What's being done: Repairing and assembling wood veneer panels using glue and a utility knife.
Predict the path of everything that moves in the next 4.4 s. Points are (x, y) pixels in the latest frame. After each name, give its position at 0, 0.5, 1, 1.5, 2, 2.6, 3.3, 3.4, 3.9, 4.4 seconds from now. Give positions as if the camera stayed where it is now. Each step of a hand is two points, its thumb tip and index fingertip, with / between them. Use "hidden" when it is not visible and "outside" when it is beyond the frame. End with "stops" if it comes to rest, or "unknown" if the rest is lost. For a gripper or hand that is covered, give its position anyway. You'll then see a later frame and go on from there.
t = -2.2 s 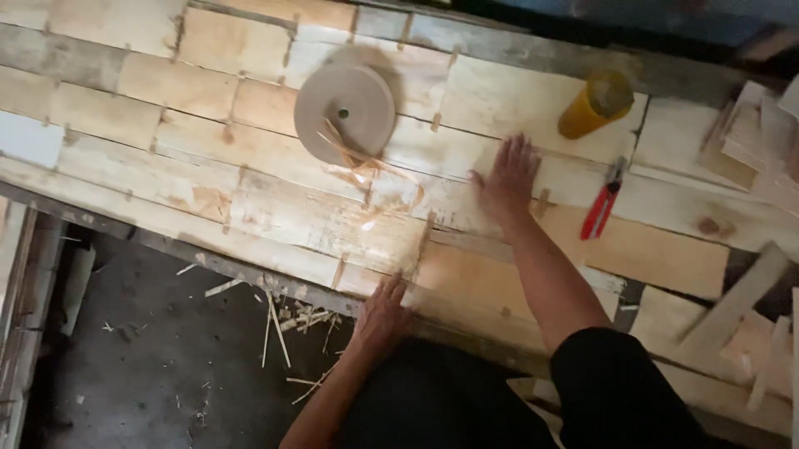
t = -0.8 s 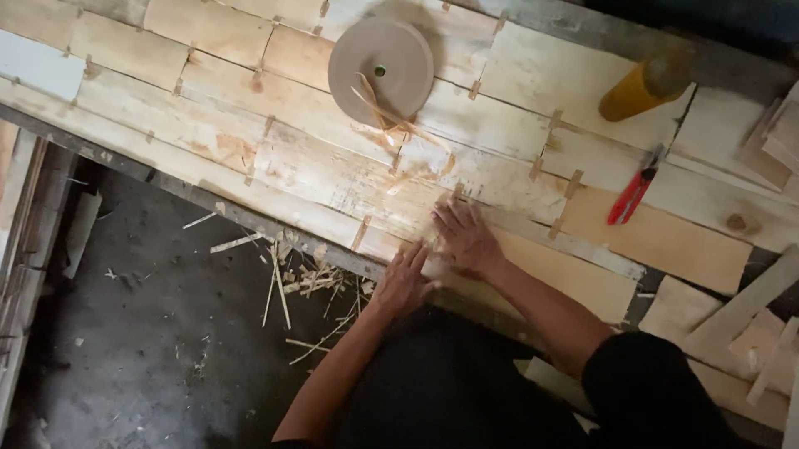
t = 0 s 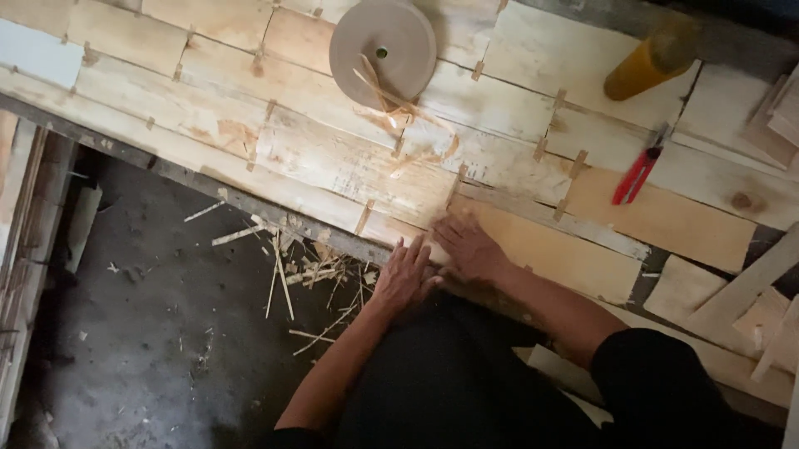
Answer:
left hand: (441, 278)/(427, 245) (431, 277)/(420, 248) (396, 263)/(359, 234) (389, 259)/(357, 233) (388, 260)/(356, 233) (390, 258)/(357, 232) (380, 224)/(341, 202) (379, 223)/(343, 202) (385, 225)/(351, 203) (388, 227)/(354, 200)
right hand: (439, 263)/(434, 222) (427, 236)/(430, 195) (369, 247)/(360, 208) (398, 205)/(391, 165) (380, 194)/(385, 147) (443, 119)/(471, 86) (448, 122)/(465, 76) (450, 116)/(470, 76) (470, 57)/(500, 17) (470, 53)/(503, 13)

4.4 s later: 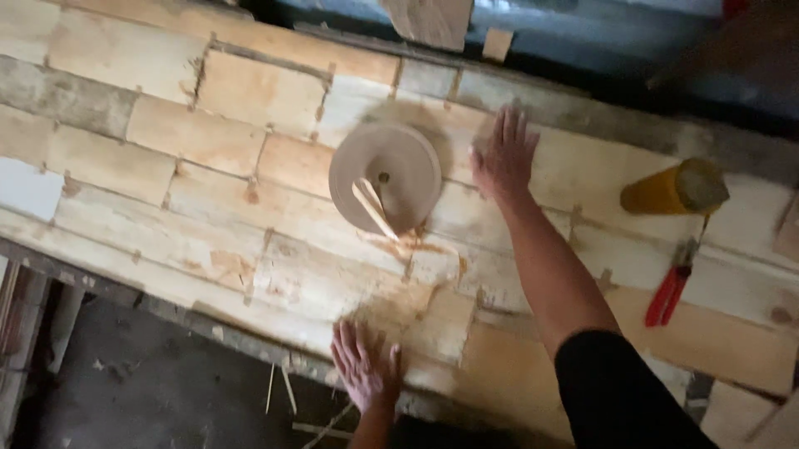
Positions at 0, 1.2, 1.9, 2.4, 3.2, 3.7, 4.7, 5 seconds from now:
right hand: (471, 148)/(504, 109) (439, 132)/(457, 90) (439, 122)/(446, 83) (449, 131)/(456, 92) (441, 117)/(454, 76) (452, 133)/(456, 95) (457, 168)/(454, 131) (427, 237)/(386, 172)

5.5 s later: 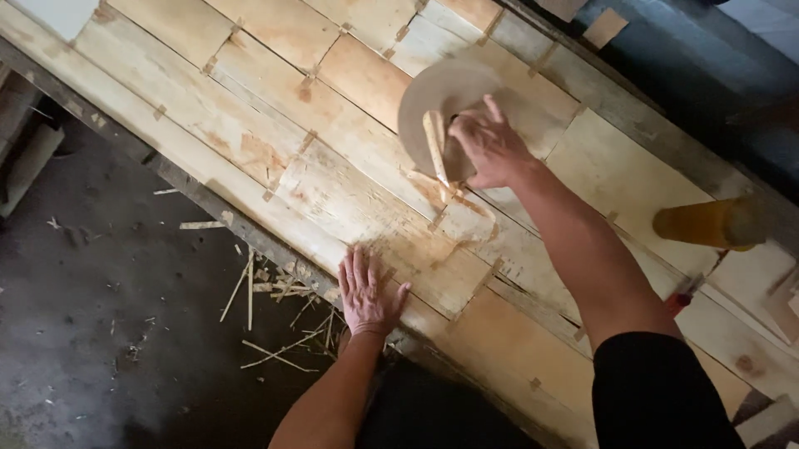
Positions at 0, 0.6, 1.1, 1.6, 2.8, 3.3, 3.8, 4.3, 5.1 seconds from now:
roll of brown paper tape: (454, 121) (561, 114) stops
left hand: (408, 283)/(371, 248) (408, 281)/(372, 250) (412, 284)/(372, 248) (373, 267)/(357, 243) (336, 236)/(298, 196) (338, 238)/(300, 200) (339, 237)/(301, 198) (339, 238)/(302, 199) (342, 232)/(306, 195)
right hand: (474, 190)/(454, 131) (541, 178)/(560, 124) (416, 190)/(423, 157) (394, 176)/(431, 143) (412, 118)/(459, 93) (421, 120)/(466, 97) (421, 123)/(466, 101) (404, 149)/(447, 129) (384, 181)/(424, 152)

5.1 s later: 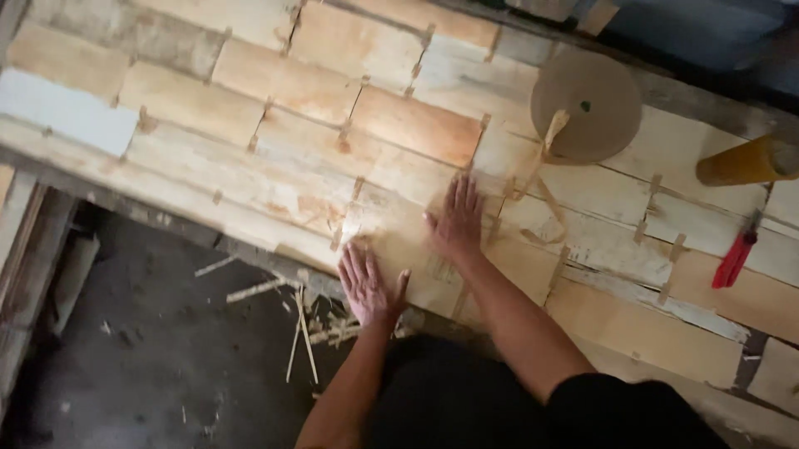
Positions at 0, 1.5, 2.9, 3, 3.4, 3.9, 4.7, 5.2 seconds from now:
left hand: (408, 270)/(366, 244) (410, 220)/(363, 199) (392, 242)/(343, 233) (394, 252)/(343, 245) (392, 265)/(342, 248) (404, 251)/(357, 230) (391, 161)/(345, 138) (399, 162)/(353, 129)
right hand: (429, 212)/(461, 176) (432, 242)/(455, 198) (435, 237)/(457, 196) (434, 237)/(456, 196) (436, 237)/(456, 196) (434, 238)/(454, 196) stops

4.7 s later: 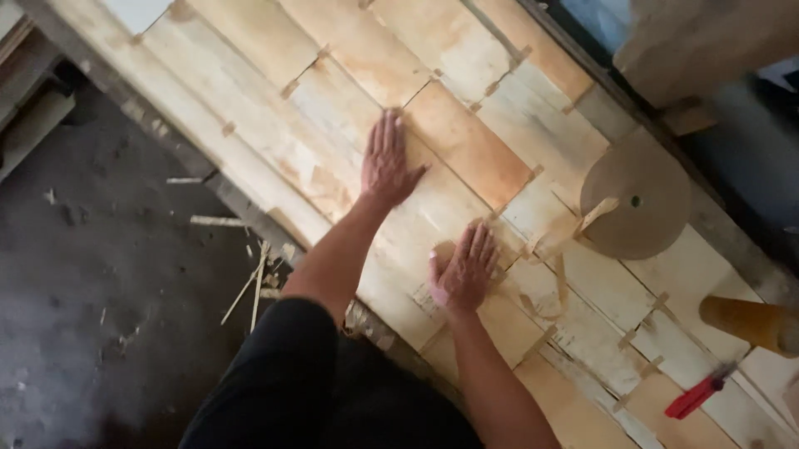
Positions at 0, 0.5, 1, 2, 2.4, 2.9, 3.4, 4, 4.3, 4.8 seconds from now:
left hand: (431, 164)/(396, 118) (438, 168)/(408, 113) (456, 138)/(439, 80) (461, 142)/(446, 82) (479, 155)/(478, 101) (491, 145)/(482, 94) (507, 141)/(503, 88) (519, 119)/(518, 64) (519, 114)/(518, 62) (532, 99)/(530, 41)

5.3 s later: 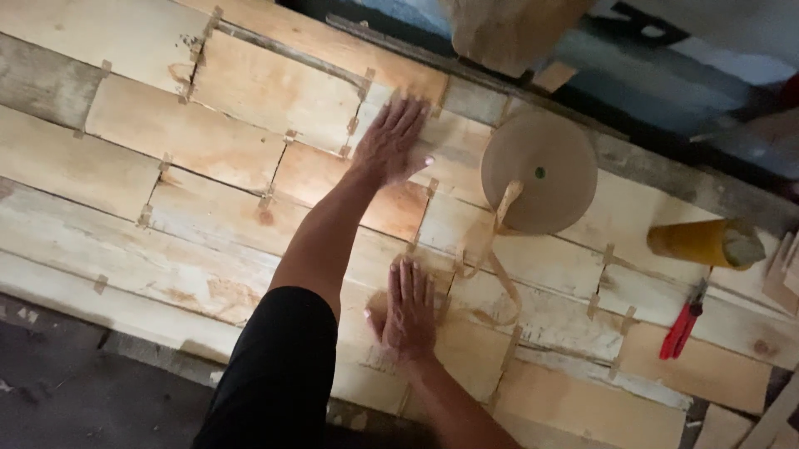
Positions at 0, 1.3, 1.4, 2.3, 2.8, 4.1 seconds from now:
red utility knife: (682, 326) (682, 326) (682, 326) (687, 333) (708, 359) (720, 401)
left hand: (433, 159)/(424, 104) (366, 351)/(355, 332) (366, 360)/(358, 349) (441, 448)/outside (439, 411)/(432, 412) (481, 355)/(482, 337)
right hand: (368, 308)/(399, 264) (415, 360)/(420, 343) (439, 384)/(443, 373) (654, 338)/(671, 336) (650, 334)/(652, 344) (502, 337)/(495, 332)

